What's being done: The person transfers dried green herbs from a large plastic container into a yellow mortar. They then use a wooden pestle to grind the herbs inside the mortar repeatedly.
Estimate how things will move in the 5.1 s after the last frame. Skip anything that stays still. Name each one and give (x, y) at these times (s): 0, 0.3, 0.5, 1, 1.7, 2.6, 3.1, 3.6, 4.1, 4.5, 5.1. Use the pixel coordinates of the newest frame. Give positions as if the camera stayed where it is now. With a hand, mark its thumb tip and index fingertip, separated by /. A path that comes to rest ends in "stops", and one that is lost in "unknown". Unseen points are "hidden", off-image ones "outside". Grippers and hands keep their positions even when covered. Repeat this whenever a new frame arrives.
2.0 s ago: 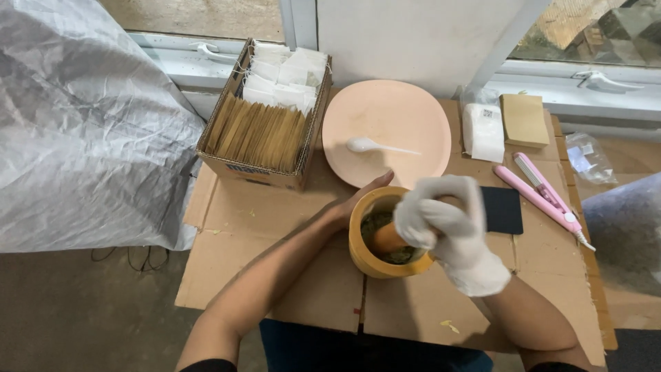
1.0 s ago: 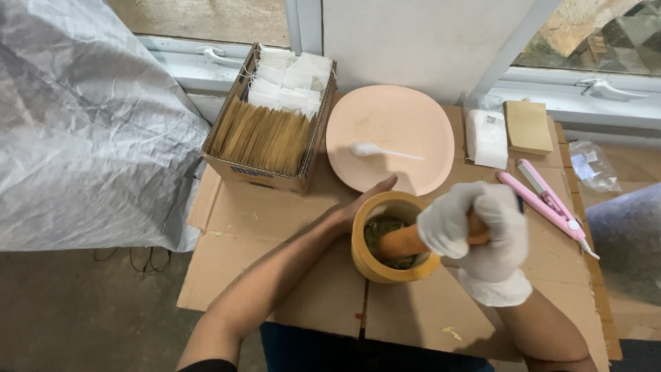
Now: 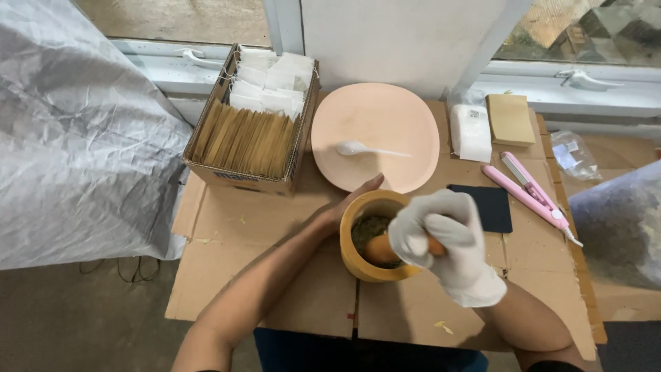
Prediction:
wooden pestle: (399, 247) (392, 238) (410, 232) (405, 227) (413, 220) (398, 218) (388, 224) (401, 235) (413, 242) (409, 238) (408, 239)
left hand: (385, 176)/(412, 207) (379, 182)/(398, 205) (384, 179)/(407, 209) (387, 175)/(414, 206) (388, 172)/(416, 204) (389, 175)/(419, 206) (388, 172)/(414, 199) (384, 179)/(401, 204) (381, 183)/(399, 210) (379, 182)/(399, 207) (379, 179)/(398, 203)
right hand: (419, 212)/(414, 256) (404, 199)/(396, 239) (431, 200)/(422, 240) (410, 201)/(414, 235) (420, 197)/(432, 242) (397, 210)/(408, 236) (397, 206)/(401, 234) (423, 207)/(437, 242) (444, 215)/(444, 252) (439, 217)/(439, 250) (425, 211)/(423, 240)

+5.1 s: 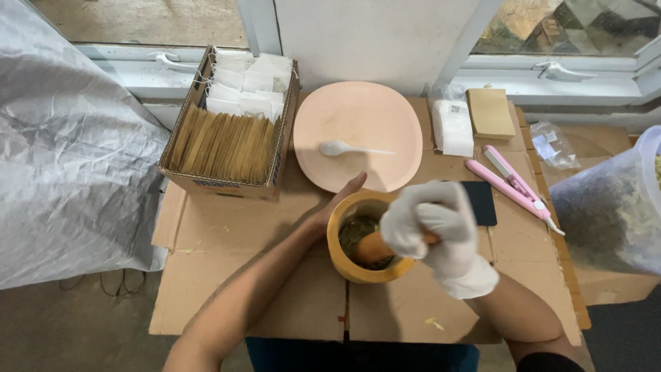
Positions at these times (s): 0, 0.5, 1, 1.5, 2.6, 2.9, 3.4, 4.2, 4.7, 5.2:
wooden pestle: (388, 243) (412, 222) (406, 228) (403, 240) (396, 240) (392, 240) (408, 244) (388, 242) (385, 237) (387, 243)
yellow mortar: (370, 238) (380, 236) (375, 225) (378, 226) (374, 235) stops
left hand: (363, 179)/(383, 202) (360, 172)/(396, 195) (355, 171)/(384, 183) (358, 197)/(395, 175) (356, 197)/(396, 194) (357, 196)/(396, 194) (361, 195)/(397, 191) (358, 194)/(399, 192) (356, 199)/(393, 197) (359, 192)/(389, 186)
right hand: (404, 214)/(404, 242) (398, 201)/(401, 244) (401, 198)/(406, 243) (409, 219)/(410, 253) (408, 205)/(405, 242) (404, 207)/(400, 238) (437, 217)/(438, 255) (406, 218)/(411, 249) (403, 203)/(398, 226) (401, 199)/(394, 232)

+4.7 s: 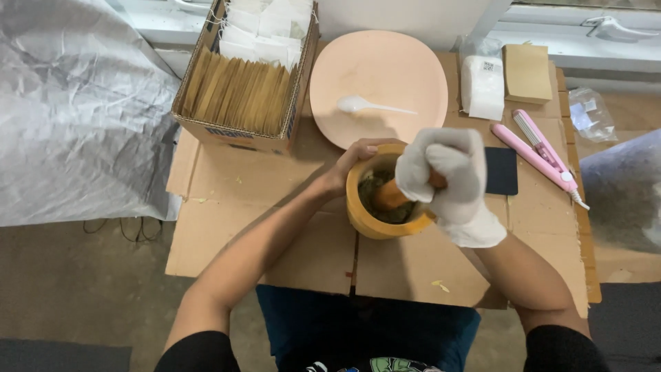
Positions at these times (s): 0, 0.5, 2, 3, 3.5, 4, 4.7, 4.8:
wooden pestle: (403, 189) (405, 193) (412, 195) (418, 170) (421, 168) (413, 177) (424, 175) (410, 177)
left hand: (373, 153)/(412, 153) (377, 146)/(409, 142) (389, 142)/(415, 160) (382, 148)/(418, 147) (384, 148)/(418, 154) (378, 149)/(411, 150) stops
right hand: (426, 153)/(417, 179) (426, 145)/(414, 183) (458, 185)/(437, 201) (438, 161)/(445, 143) (448, 149)/(444, 129) (435, 152)/(433, 140) (474, 158)/(471, 139) (436, 157)/(437, 144)

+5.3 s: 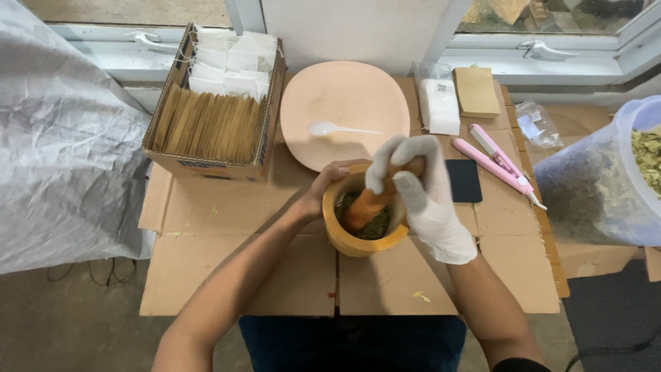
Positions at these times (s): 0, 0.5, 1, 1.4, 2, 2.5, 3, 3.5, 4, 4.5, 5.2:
wooden pestle: (378, 195) (382, 195) (389, 190) (391, 189) (381, 192) (380, 192) (391, 200) (365, 203) (382, 199) (367, 199) (379, 195)
left hand: (343, 172)/(378, 171) (349, 170)/(382, 175) (371, 172)/(383, 178) (349, 163)/(381, 163) (350, 171)/(383, 168) (357, 169)/(390, 172) (356, 167)/(385, 176) (348, 169)/(361, 173) (364, 170)/(384, 175) (344, 170)/(356, 175) (347, 169)/(377, 164)
right hand: (400, 175)/(398, 162) (410, 176)/(410, 160) (433, 174)/(431, 159) (435, 171)/(432, 157) (407, 170)/(405, 159) (404, 171)/(404, 163) (456, 161)/(411, 175) (366, 141)/(365, 176) (381, 129)/(376, 167) (358, 147)/(359, 174) (387, 138)/(379, 165)

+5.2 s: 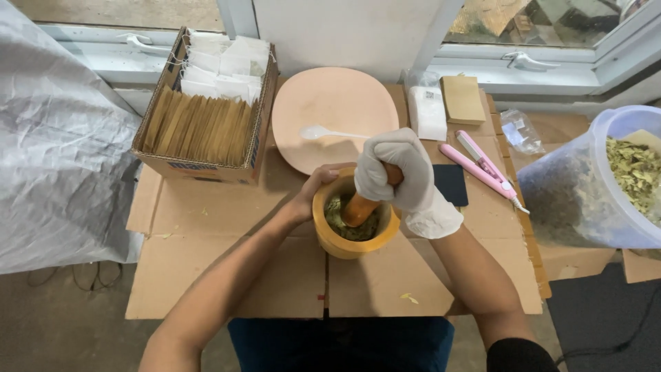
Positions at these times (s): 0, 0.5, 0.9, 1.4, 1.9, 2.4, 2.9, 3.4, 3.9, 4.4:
wooden pestle: (368, 197) (366, 213) (366, 214) (367, 212) (368, 211) (366, 210) (367, 209) (377, 209) (373, 207) (367, 208)
left hand: (338, 173)/(366, 168) (342, 169)/(373, 169) (348, 170)/(377, 174) (343, 175)/(371, 182) (343, 175)/(368, 176) (348, 167)/(375, 170) stops
right hand: (375, 142)/(368, 168) (369, 185)/(375, 212) (369, 185)/(372, 214) (374, 176)/(369, 214) (379, 176)/(370, 209) (373, 177)/(370, 218) (380, 178)/(372, 209) (408, 179)/(395, 214) (398, 179)/(388, 215) (384, 179)/(376, 216)

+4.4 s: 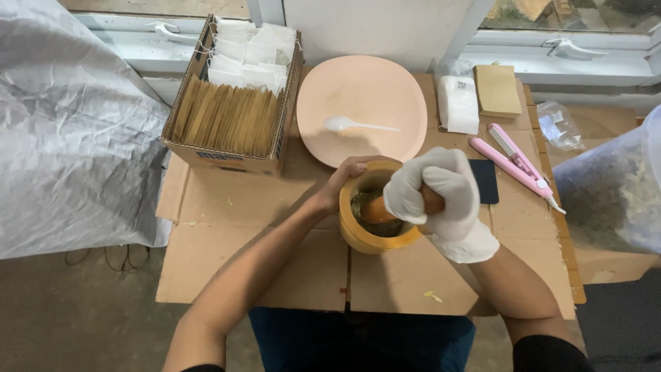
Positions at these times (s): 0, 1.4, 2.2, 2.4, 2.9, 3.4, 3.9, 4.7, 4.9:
wooden pestle: (397, 206) (401, 206) (394, 198) (391, 203) (388, 209) (390, 199) (399, 195) (388, 197) (387, 195)
left hand: (365, 171)/(403, 168) (364, 166)/(398, 163) (366, 173)/(403, 171) (364, 170)/(402, 166) (384, 164)/(411, 162) (374, 163)/(401, 156) (368, 167)/(403, 163) stops
right hand: (417, 177)/(406, 215) (440, 177)/(422, 217) (415, 179)/(408, 210) (420, 181)/(410, 219) (402, 178)/(392, 218) (411, 163)/(396, 207) (412, 162)/(401, 209) (401, 162)/(394, 204) (398, 164)/(392, 207)

